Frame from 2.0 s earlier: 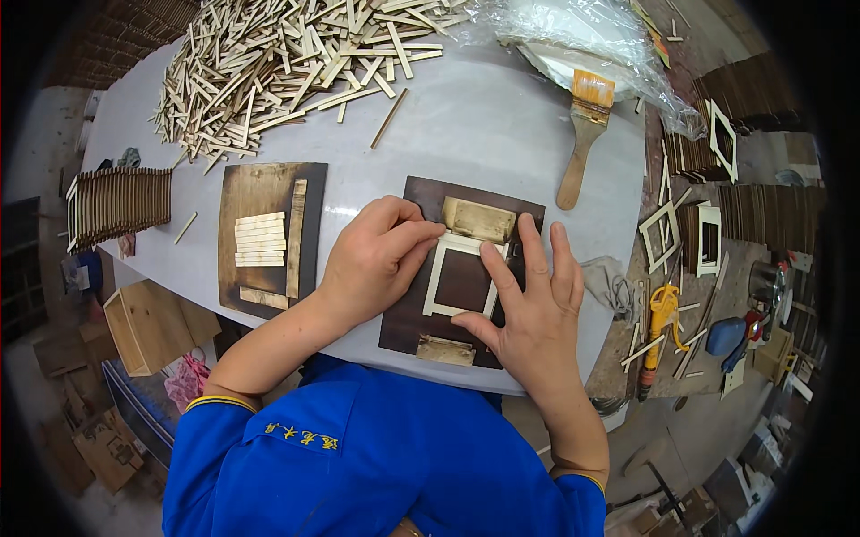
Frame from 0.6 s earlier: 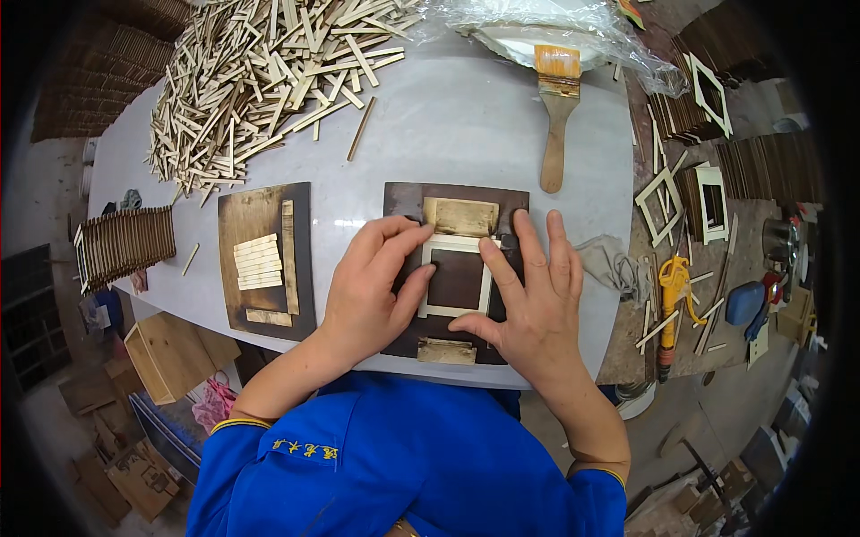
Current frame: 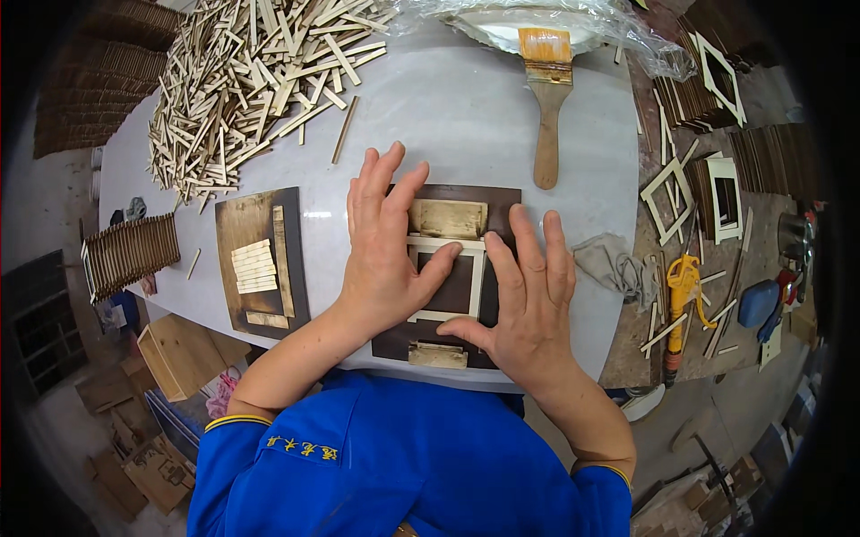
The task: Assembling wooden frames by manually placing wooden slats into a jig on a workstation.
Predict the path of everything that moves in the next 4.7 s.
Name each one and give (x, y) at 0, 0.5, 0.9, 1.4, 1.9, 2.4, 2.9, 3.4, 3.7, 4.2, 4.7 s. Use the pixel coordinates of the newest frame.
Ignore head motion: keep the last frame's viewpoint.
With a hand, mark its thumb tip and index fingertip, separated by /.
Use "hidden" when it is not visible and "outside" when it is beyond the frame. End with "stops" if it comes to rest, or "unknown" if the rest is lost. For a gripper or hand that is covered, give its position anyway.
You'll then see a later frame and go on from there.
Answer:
rectangular wooden frame: (447, 281) (444, 283) (445, 281) (446, 282) (448, 278) (453, 278) (451, 272) (450, 295) (437, 307) stops
thin wooden slat: (445, 242) (447, 240) (447, 239) (449, 237) (450, 233) (455, 234) (454, 228) (452, 253) (441, 266) stops
thin wooden slat: (258, 289) (258, 289) (258, 289) (258, 289) (258, 289) (258, 289) (258, 289) (258, 289) (258, 289) (275, 275) (274, 277)
left hand: (444, 245)/(426, 166) (419, 265)/(399, 200) (444, 298)/(433, 242) (445, 292)/(437, 235) (431, 310)/(424, 277) (437, 313)/(437, 287) (435, 313)/(434, 290) (406, 332)/(408, 308) (268, 306)/(242, 282) (262, 285)/(253, 274) (253, 280)/(255, 272)
right hand: (444, 321)/(487, 237) (450, 317)/(473, 246) (449, 314)/(474, 243) (447, 310)/(471, 244) (460, 247)/(475, 229) (466, 238)/(486, 224) (486, 280)/(487, 270) (480, 320)/(472, 313) (452, 327)/(427, 316) (331, 330)/(298, 301) (318, 336)/(289, 305)

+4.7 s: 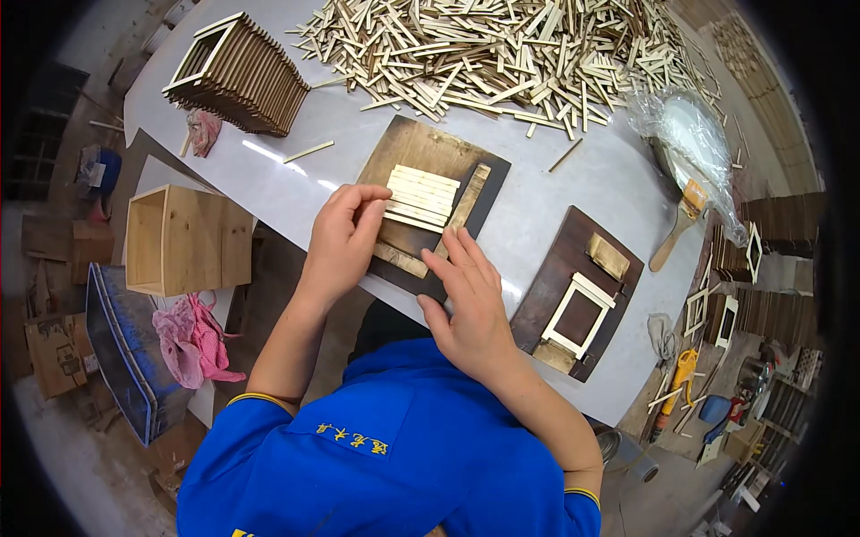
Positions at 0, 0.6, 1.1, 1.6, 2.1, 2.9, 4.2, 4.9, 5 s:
thin wooden slat: (413, 222) (509, 302) (549, 331) (557, 338) stops
left hand: (383, 211)/(384, 204) (474, 317)/(488, 298) (512, 342)/(522, 332) (521, 324)/(532, 322) (518, 327)/(530, 324) (519, 349)/(537, 327) (567, 293)/(593, 268) (544, 286)/(536, 288) (549, 288)/(538, 289)
right hand: (426, 301)/(426, 257) (493, 318)/(537, 267) (563, 331)/(600, 290) (571, 358)/(583, 335) (537, 357)/(551, 334) (544, 359)/(560, 338) (583, 312)/(593, 282) (581, 315)/(595, 289) (595, 317)/(617, 286)

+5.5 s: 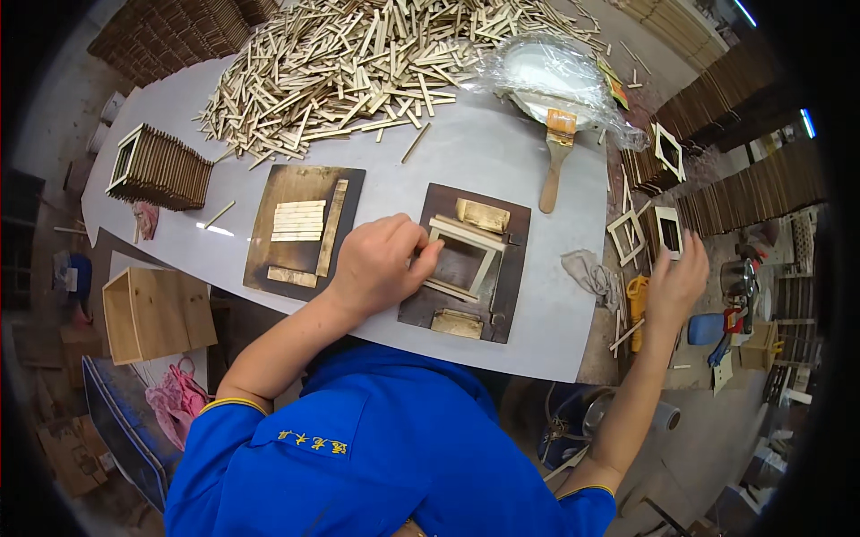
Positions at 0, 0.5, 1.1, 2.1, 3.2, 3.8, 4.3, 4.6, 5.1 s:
rectangular wooden frame: (461, 260) (419, 241) (416, 245) (400, 244) (216, 175) (130, 152) (136, 153) (124, 153) (124, 153)
rectangular wooden frame: (669, 234) (673, 233) (668, 234) (575, 254) (464, 257) (467, 255) (468, 256) (466, 257) (472, 262)
thin wooden slat: (469, 230) (425, 214) (427, 227) (403, 213) (212, 145) (129, 127) (139, 128) (128, 132) (128, 132)
thin wooden slat: (450, 290) (410, 265) (403, 259) (388, 274) (192, 215) (116, 181) (120, 180) (111, 180) (111, 180)
left hand: (428, 241)/(415, 253) (398, 233)/(382, 251) (402, 244)/(383, 263) (373, 234)/(360, 244) (200, 177)/(190, 190) (122, 150)/(119, 168) (130, 149)/(126, 165) (129, 153)/(128, 152) (289, 214)/(288, 206)
right hand: (666, 250)/(682, 232) (679, 254)/(685, 250) (660, 254)/(665, 251) (555, 289)/(569, 279) (451, 289)/(454, 269) (456, 286)/(458, 267) (457, 288)/(459, 269) (455, 286)/(458, 267) (469, 300)/(470, 279)

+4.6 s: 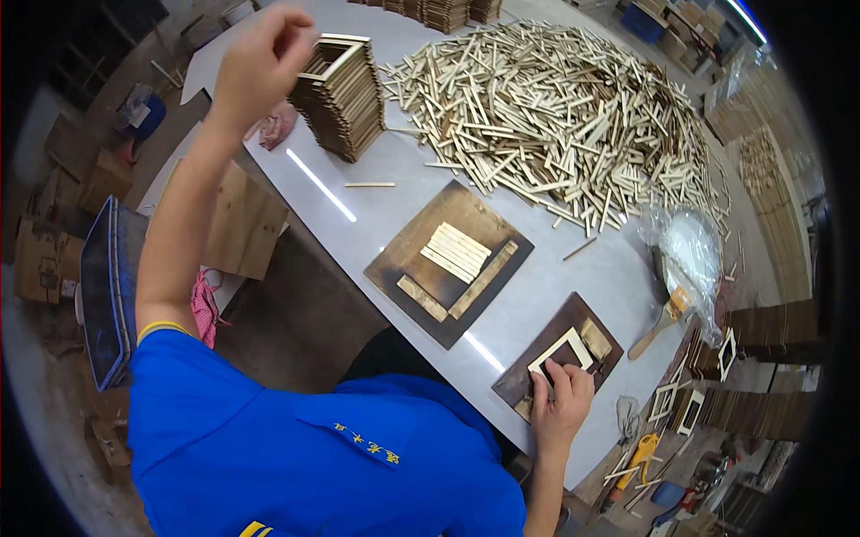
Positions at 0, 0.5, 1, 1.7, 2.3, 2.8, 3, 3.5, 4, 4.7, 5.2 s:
thin wooden slat: (468, 238) (464, 241) (464, 225) (555, 374) (572, 358) (571, 362) (573, 362) (572, 362) (572, 364) (573, 350) (574, 347)
left hand: (318, 57)/(316, 55) (434, 231)/(438, 224) (429, 228)/(436, 219) (531, 369)/(547, 365) (540, 353)/(551, 348) (538, 355)/(554, 351) (542, 355)/(556, 352) (540, 357)/(555, 352) (542, 358)/(557, 352) (544, 332)/(557, 328) (534, 346)/(553, 334)
right hand: (536, 375)/(549, 364) (539, 392)/(552, 378) (547, 401)/(563, 387) (545, 398)/(562, 389) (539, 396)/(570, 380) (545, 393)/(591, 374) (542, 398)/(572, 384) (540, 397)/(552, 396) (538, 400)/(558, 390) (539, 398)/(577, 359) (538, 396)/(579, 359)

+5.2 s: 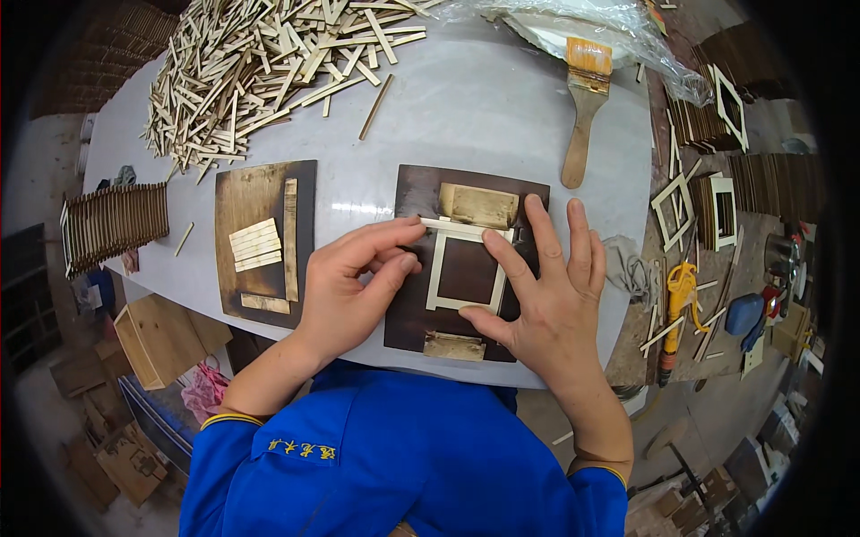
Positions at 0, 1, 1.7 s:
thin wooden slat: (465, 228) (474, 224) (474, 245)
left hand: (406, 264)/(420, 233) (458, 281)/(464, 220) (419, 310)/(429, 293)
right hand: (473, 305)/(490, 235) (466, 305)/(497, 232) (463, 338)/(479, 308)

